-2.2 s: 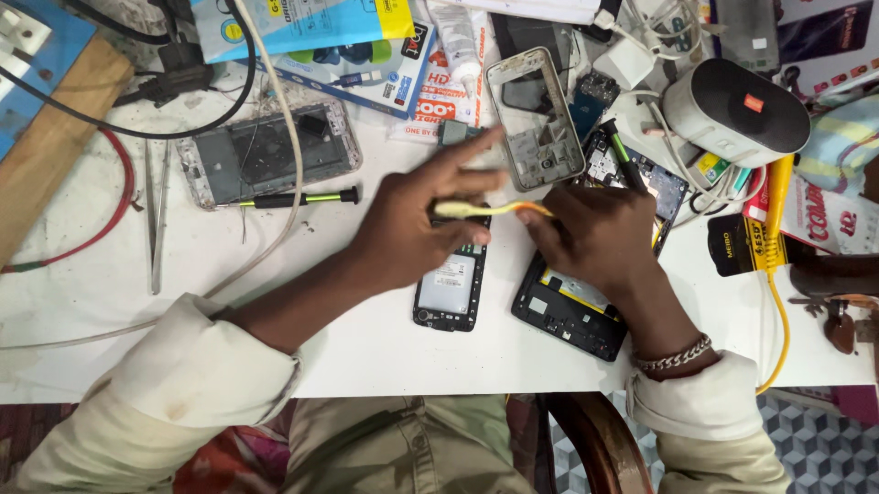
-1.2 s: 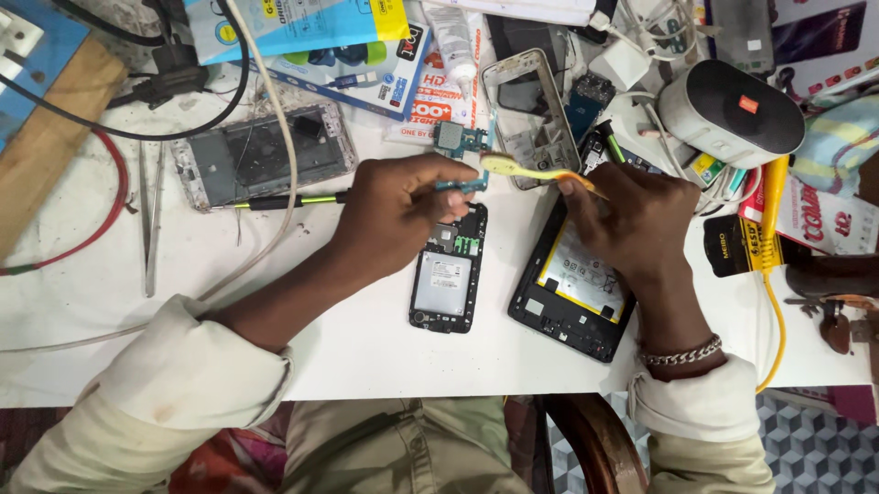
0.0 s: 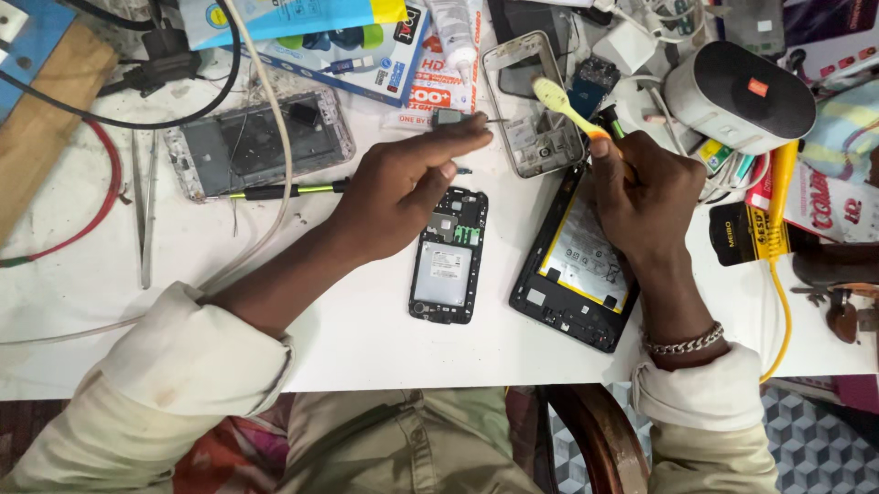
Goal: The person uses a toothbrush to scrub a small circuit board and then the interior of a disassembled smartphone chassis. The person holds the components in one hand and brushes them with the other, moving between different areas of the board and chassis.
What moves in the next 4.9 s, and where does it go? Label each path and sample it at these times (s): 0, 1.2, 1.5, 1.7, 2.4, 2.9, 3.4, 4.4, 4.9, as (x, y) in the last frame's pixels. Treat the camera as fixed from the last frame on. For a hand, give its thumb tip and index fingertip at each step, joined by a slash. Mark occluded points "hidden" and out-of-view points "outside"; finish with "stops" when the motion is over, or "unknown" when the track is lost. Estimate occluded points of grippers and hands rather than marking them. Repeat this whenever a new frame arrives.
yellow and orange toothbrush: (584, 125) (572, 132) (569, 133) (570, 133) (557, 150) (543, 175) (545, 177) (532, 203) (518, 226)
black smartphone chassis with white label: (448, 255) (454, 274) (455, 273) (457, 273) (475, 243) (469, 185) (473, 185) (449, 245) (469, 263)
left hand: (444, 174)/(484, 137) (464, 248)/(451, 217) (437, 238)/(447, 221) (436, 239)/(440, 224) (455, 201)/(455, 195) (452, 168)/(463, 128) (458, 182)/(481, 132) (489, 225)/(488, 194) (502, 255)/(467, 250)
right hand: (598, 136)/(615, 176) (587, 143)/(605, 180) (586, 144)/(604, 180) (586, 142)/(601, 181) (574, 156)/(587, 180) (556, 177)/(571, 187) (558, 176)/(573, 190) (546, 197)/(583, 202) (523, 222)/(577, 224)

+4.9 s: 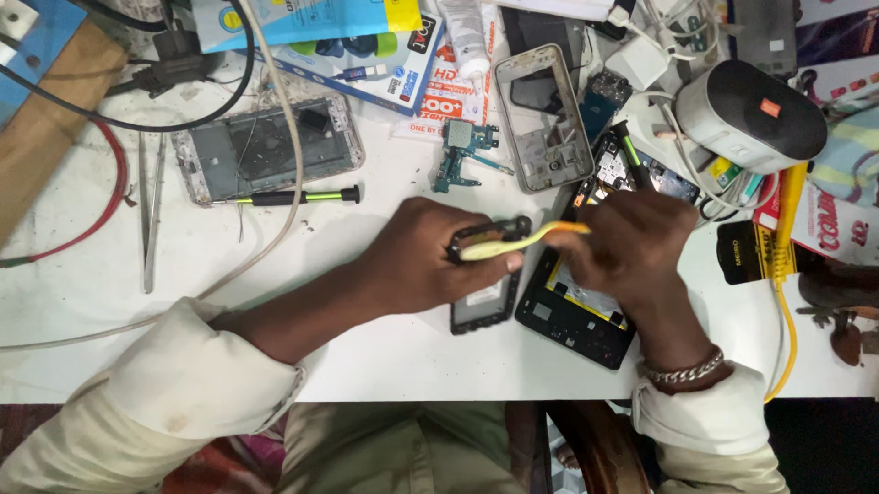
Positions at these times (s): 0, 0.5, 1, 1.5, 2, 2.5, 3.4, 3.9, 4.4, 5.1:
yellow and orange toothbrush: (533, 237) (566, 222) (547, 241) (570, 225) (530, 250) (568, 217) (521, 243) (522, 240) (563, 208) (503, 237)
black smartphone chassis with white label: (486, 274) (486, 268) (487, 280) (478, 265) (483, 276) (470, 265) (444, 242) (450, 240) (460, 230) (462, 221)
left hand: (518, 268)/(482, 260) (516, 254)/(482, 248) (512, 270)/(490, 261) (503, 249)/(464, 255) (508, 272)/(484, 257) (504, 249)/(476, 246) (406, 141)/(491, 191) (435, 172)/(501, 196) (415, 195)/(513, 190) (425, 152)/(515, 192)
right hand: (538, 233)/(592, 238) (571, 214)/(625, 220) (547, 235)/(603, 234) (578, 217)/(633, 221) (541, 244)/(606, 247) (584, 215)/(644, 229) (534, 244)/(591, 250) (537, 237)/(597, 249) (563, 206)/(615, 222) (514, 240)/(575, 252)

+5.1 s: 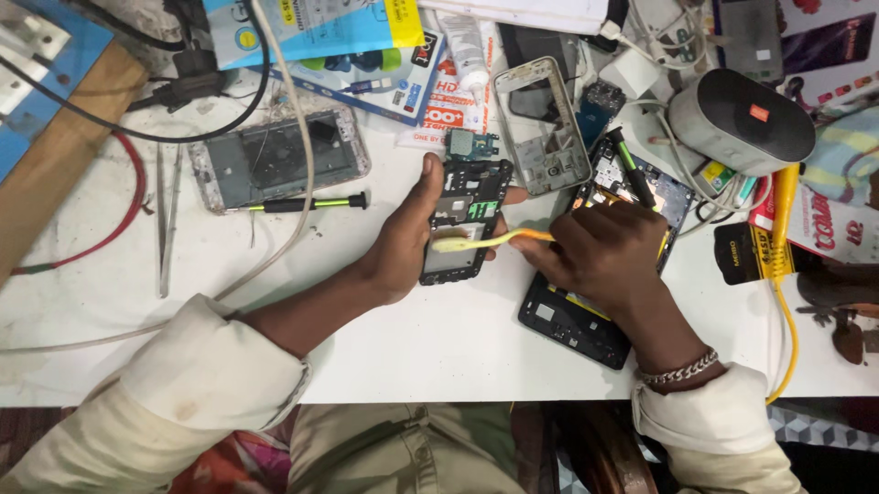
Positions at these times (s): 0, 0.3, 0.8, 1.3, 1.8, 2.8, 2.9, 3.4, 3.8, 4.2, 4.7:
yellow and orange toothbrush: (503, 237) (495, 248) (527, 229) (524, 219) (516, 222) (494, 244) (524, 215) (522, 226) (521, 204) (504, 227) (504, 224)
black smartphone chassis with white label: (463, 222) (462, 218) (488, 216) (476, 211) (468, 212) (454, 201) (456, 202) (460, 207) (484, 194) (474, 167) (478, 164)
left hand: (426, 158)/(513, 194) (423, 155)/(499, 178) (500, 257)/(535, 200) (467, 190)/(519, 189) (433, 176)/(503, 196) (418, 162)/(487, 188) (418, 166)/(486, 193) (413, 157)/(432, 202) (452, 176)/(473, 178) (443, 165)/(465, 149) (449, 161)/(467, 155)
right hand: (514, 240)/(573, 250) (509, 247)/(563, 251) (540, 227)/(582, 216) (548, 214)/(568, 202) (545, 221)/(561, 208) (533, 239)/(533, 241) (559, 222)/(548, 221) (541, 224)/(554, 222) (542, 210)/(557, 208) (526, 229)/(543, 228) (522, 225)/(543, 223)

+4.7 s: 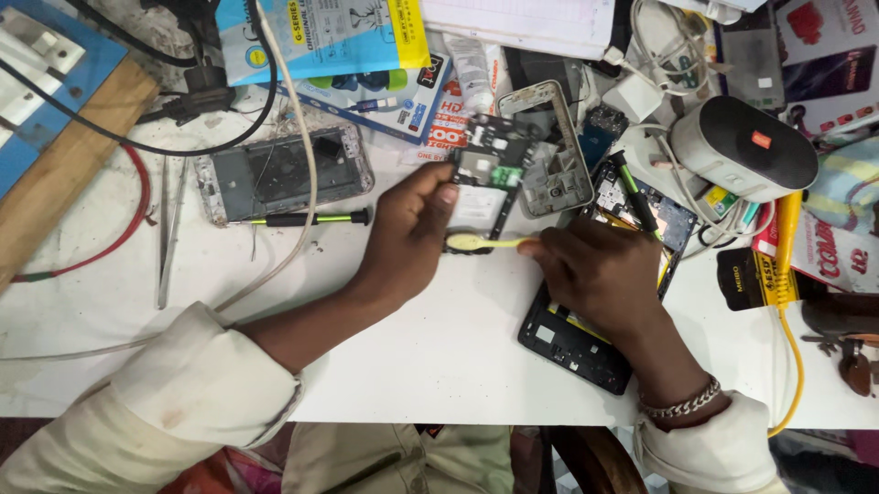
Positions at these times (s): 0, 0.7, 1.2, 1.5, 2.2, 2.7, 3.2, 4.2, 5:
yellow and orange toothbrush: (508, 244) (532, 212) (521, 229) (530, 211) (530, 215) (539, 207) (540, 208) (544, 207) (547, 206)
black smartphone chassis with white label: (483, 185) (471, 173) (467, 161) (472, 166) (473, 171) (478, 175) (481, 176) (487, 175) (489, 174)
left hand: (456, 182)/(473, 175) (452, 182)/(460, 147) (452, 193)/(449, 139) (458, 201)/(457, 146) (462, 203)/(460, 153) (449, 216)/(468, 162) (451, 210)/(462, 192) (458, 214)/(470, 190) (466, 212)/(474, 186)
right hand: (525, 246)/(546, 245) (553, 221)/(561, 209) (543, 235)/(553, 224) (553, 222)/(562, 214) (547, 226)/(558, 218) (561, 216)/(567, 211) stops

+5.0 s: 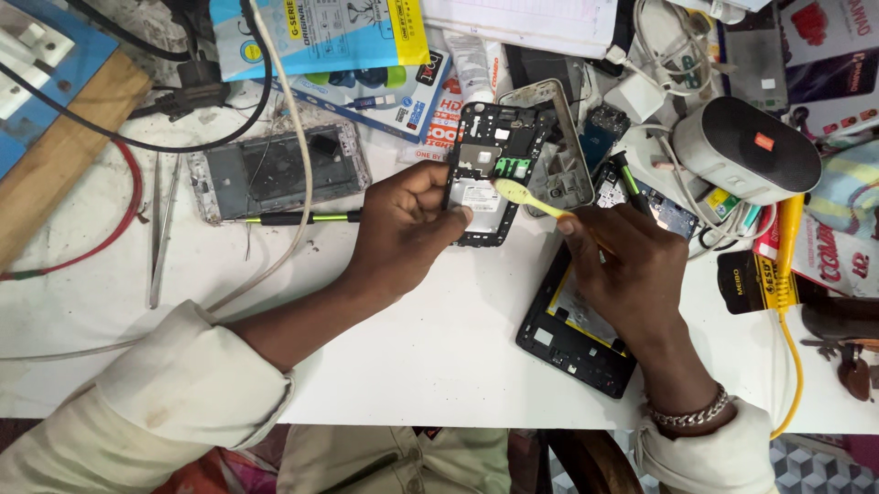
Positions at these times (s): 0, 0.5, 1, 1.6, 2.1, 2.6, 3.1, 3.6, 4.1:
black smartphone chassis with white label: (490, 176) (493, 176) (494, 176) (497, 177) (495, 176) (487, 183) (489, 185) (480, 192) (471, 194)
left hand: (466, 213)/(474, 187) (465, 224)/(479, 185) (462, 220)/(475, 195) (468, 218)/(480, 193) (471, 216)/(481, 188) (459, 218)/(470, 197) (459, 211)/(467, 202) (473, 193)/(466, 204) (472, 193)/(465, 193)

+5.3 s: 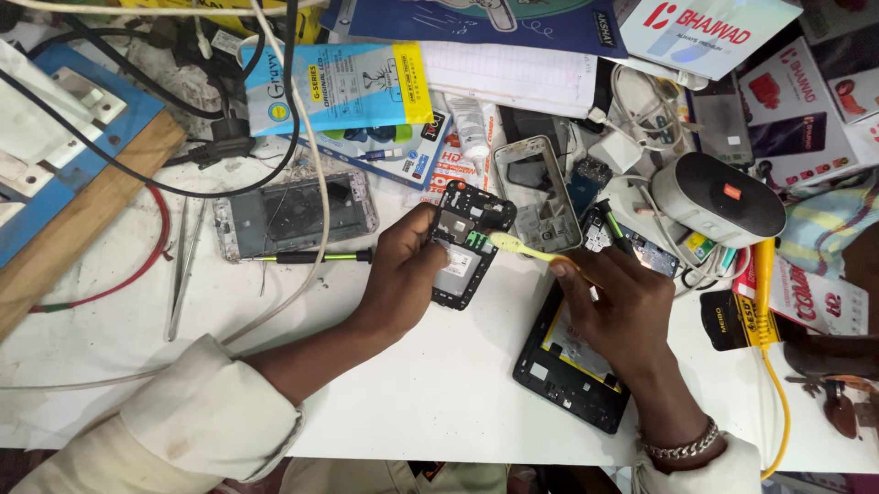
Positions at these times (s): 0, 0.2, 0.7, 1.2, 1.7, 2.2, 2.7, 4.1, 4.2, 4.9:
yellow and orange toothbrush: (540, 255) (538, 256) (538, 256) (532, 254) (526, 258) (545, 244) (536, 251) (558, 237) (558, 237) (552, 248)
left hand: (443, 253)/(463, 236) (451, 251)/(462, 236) (447, 250)/(459, 243) (450, 244)/(461, 225) (468, 259)/(471, 221) (471, 261)/(475, 220) (475, 268)/(483, 223) (469, 280)/(465, 178) (472, 279)/(467, 175) (477, 273)/(465, 185)
right hand: (556, 259)/(562, 255) (554, 259)/(562, 254) (555, 260)/(561, 255) (549, 258)/(555, 255) (543, 266)/(550, 260) (562, 253)/(569, 251) (555, 257)/(563, 256) (571, 244)/(581, 247) (571, 243)/(582, 246) (569, 252)/(578, 253)

